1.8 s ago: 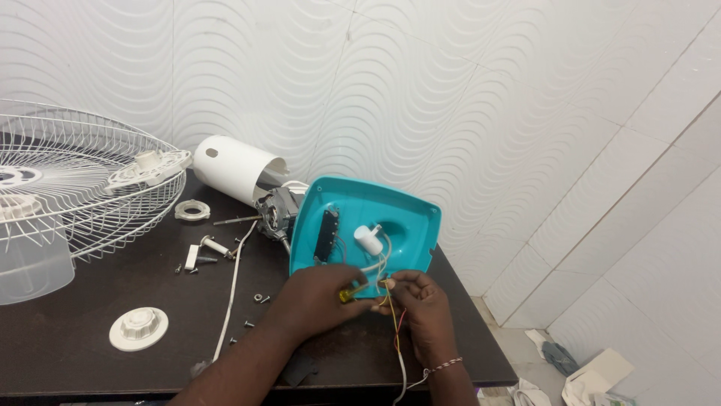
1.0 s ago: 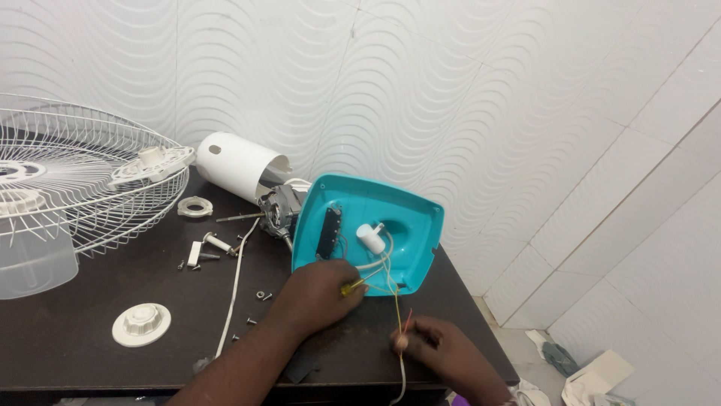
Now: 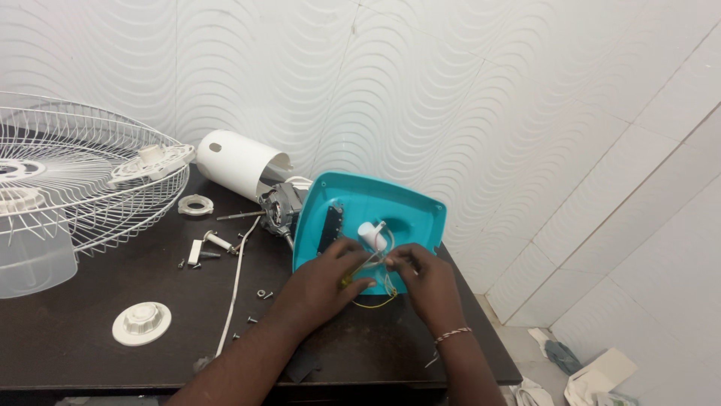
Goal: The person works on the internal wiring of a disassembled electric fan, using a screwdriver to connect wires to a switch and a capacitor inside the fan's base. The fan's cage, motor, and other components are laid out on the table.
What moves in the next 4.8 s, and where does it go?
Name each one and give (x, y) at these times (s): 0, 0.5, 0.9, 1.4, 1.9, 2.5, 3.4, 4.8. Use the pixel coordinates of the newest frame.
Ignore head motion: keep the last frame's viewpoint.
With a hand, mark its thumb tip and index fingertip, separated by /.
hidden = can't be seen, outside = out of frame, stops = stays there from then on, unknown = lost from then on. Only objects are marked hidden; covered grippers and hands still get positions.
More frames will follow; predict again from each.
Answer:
yellow-handled screwdriver: (348, 279) (349, 278) (351, 281) (335, 267) (331, 256) (327, 246) (324, 243) (299, 246)
white power cord: (390, 268) (411, 262) (396, 253) (389, 259) (383, 265) (421, 294) (439, 261) (431, 341)
left hand: (371, 285)/(370, 258) (364, 281)/(362, 268) (365, 292)/(363, 275) (357, 261)/(355, 229) (347, 250)/(341, 244) (337, 241)/(327, 236) (332, 240)/(324, 234) (310, 228)/(307, 220)
right hand: (392, 259)/(393, 256) (440, 232)/(440, 227) (411, 232)/(413, 227) (378, 255)/(375, 243) (376, 262)/(383, 248) (413, 301)/(429, 299) (436, 258)/(436, 253) (367, 245)/(369, 237)

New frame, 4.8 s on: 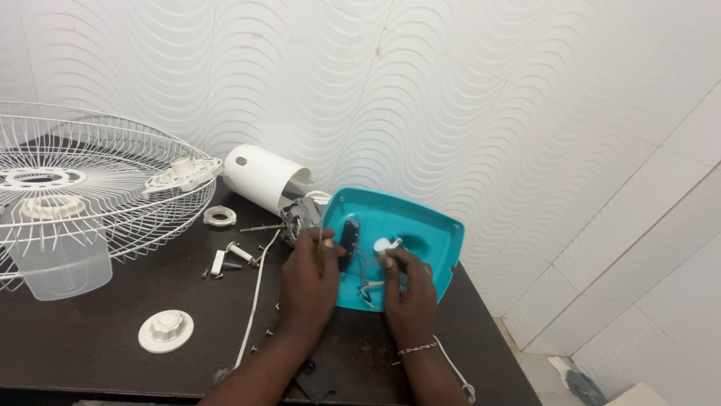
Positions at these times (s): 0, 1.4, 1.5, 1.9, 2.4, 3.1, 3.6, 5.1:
yellow-handled screwdriver: (320, 259) (344, 265) (345, 266) (344, 267) (340, 264) stops
left hand: (331, 242)/(328, 234) (366, 269)/(355, 251) (365, 267)/(359, 258) (362, 267)/(358, 258) (356, 257)/(352, 248) (355, 253)/(349, 229) stops
right hand: (386, 261)/(388, 253) (378, 268)/(376, 257) (374, 268)/(374, 260) (379, 268)/(378, 262) (386, 257)/(389, 252) (370, 244)/(371, 239) stops

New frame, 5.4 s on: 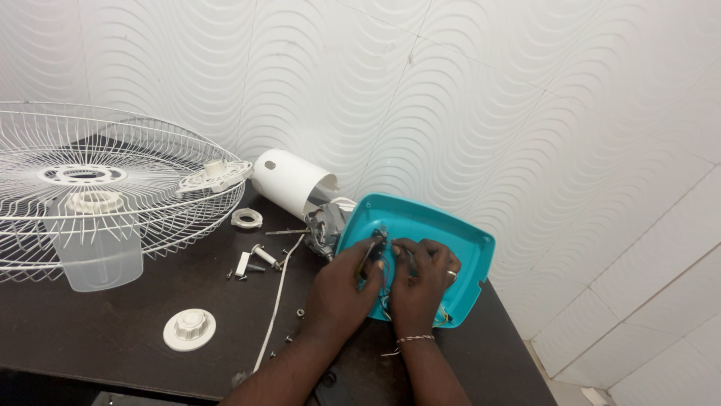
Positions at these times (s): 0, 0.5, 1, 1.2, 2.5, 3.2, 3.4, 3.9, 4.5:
left hand: (381, 264)/(376, 236) (382, 264)/(377, 236) (381, 260)/(376, 248) (379, 263)/(372, 257) (375, 263)/(372, 255) (376, 267)/(373, 259) (376, 262)/(370, 257) (370, 257)/(364, 241) (380, 263)/(377, 233)
right hand: (394, 250)/(395, 246) (397, 248)/(398, 245) (388, 260)/(389, 252) (387, 258)/(387, 253) (393, 265)/(388, 254) (391, 264)/(388, 256) (385, 265)/(386, 259) (401, 255)/(400, 248) (398, 254)/(396, 248)

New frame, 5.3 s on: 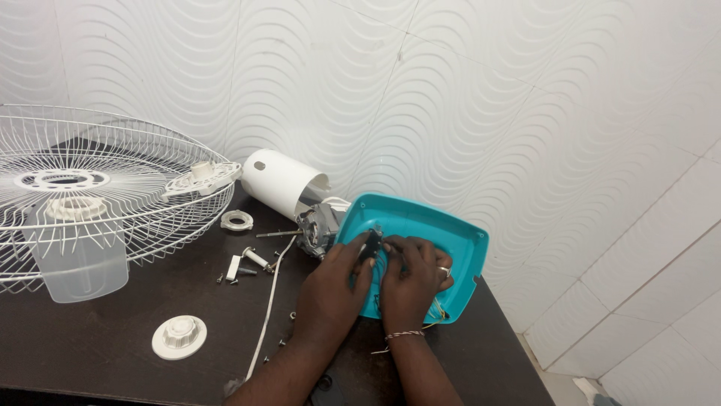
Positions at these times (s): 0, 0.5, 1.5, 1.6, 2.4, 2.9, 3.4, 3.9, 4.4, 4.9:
left hand: (372, 262)/(366, 234) (372, 262)/(366, 232) (374, 263)/(365, 232) (373, 264)/(364, 232) (370, 271)/(377, 245) (367, 275)/(381, 247) (364, 275)/(377, 246) (366, 276)/(379, 246) (364, 275)/(372, 255) (360, 279)/(360, 241)
right hand: (388, 249)/(386, 243) (388, 247)/(386, 242) (386, 248)/(382, 243) (386, 247)/(384, 243) (386, 247)/(383, 241) (382, 249)/(380, 241) (381, 248)/(379, 242) (380, 249)/(381, 240) (391, 248)/(394, 241) (416, 244)/(415, 236)

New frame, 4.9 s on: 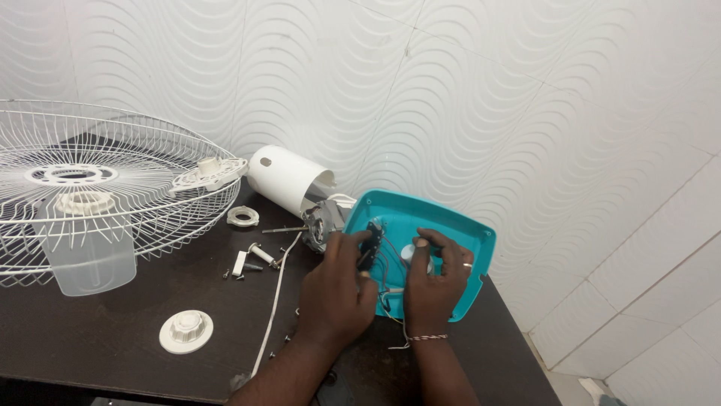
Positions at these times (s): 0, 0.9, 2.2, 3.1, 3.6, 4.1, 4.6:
small metal screw: (287, 338) (287, 338) (287, 338) (367, 280) (389, 266) (374, 277) (367, 279)
left hand: (363, 277)/(363, 239) (348, 241)/(358, 229) (285, 272)/(281, 256) (349, 258)/(351, 242) (352, 276)/(352, 262) (361, 277)/(356, 266) (361, 276)/(358, 263)
right hand: (419, 242)/(418, 234) (365, 272)/(364, 261) (310, 344)/(300, 333) (371, 284)/(377, 277) (387, 276)/(396, 265) (377, 282)/(383, 272) (371, 286)/(385, 273)

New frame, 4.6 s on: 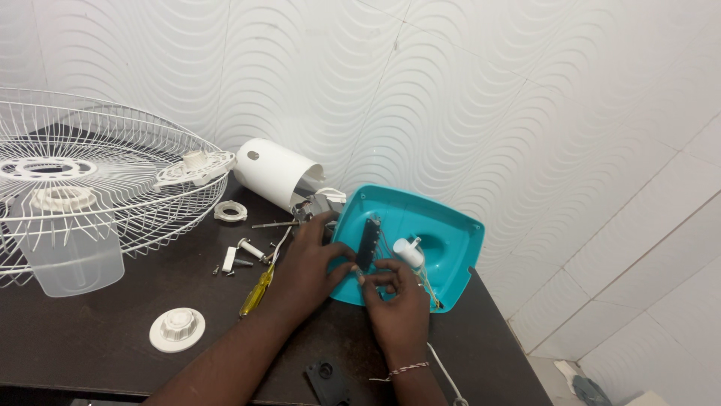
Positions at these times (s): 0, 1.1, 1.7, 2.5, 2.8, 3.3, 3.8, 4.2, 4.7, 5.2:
yellow-handled screwdriver: (258, 290) (258, 290) (258, 290) (244, 307) (240, 313) (252, 283) (395, 295) (374, 304) (370, 314) (369, 314)
right hand: (362, 281)/(376, 267) (359, 277)/(366, 278) (351, 279)/(349, 273) (247, 300)/(237, 303) (247, 303)/(238, 305) (256, 298)/(246, 269) (394, 304)/(413, 294) (365, 310)/(385, 312) (359, 318)/(381, 324) (357, 318)/(381, 325)

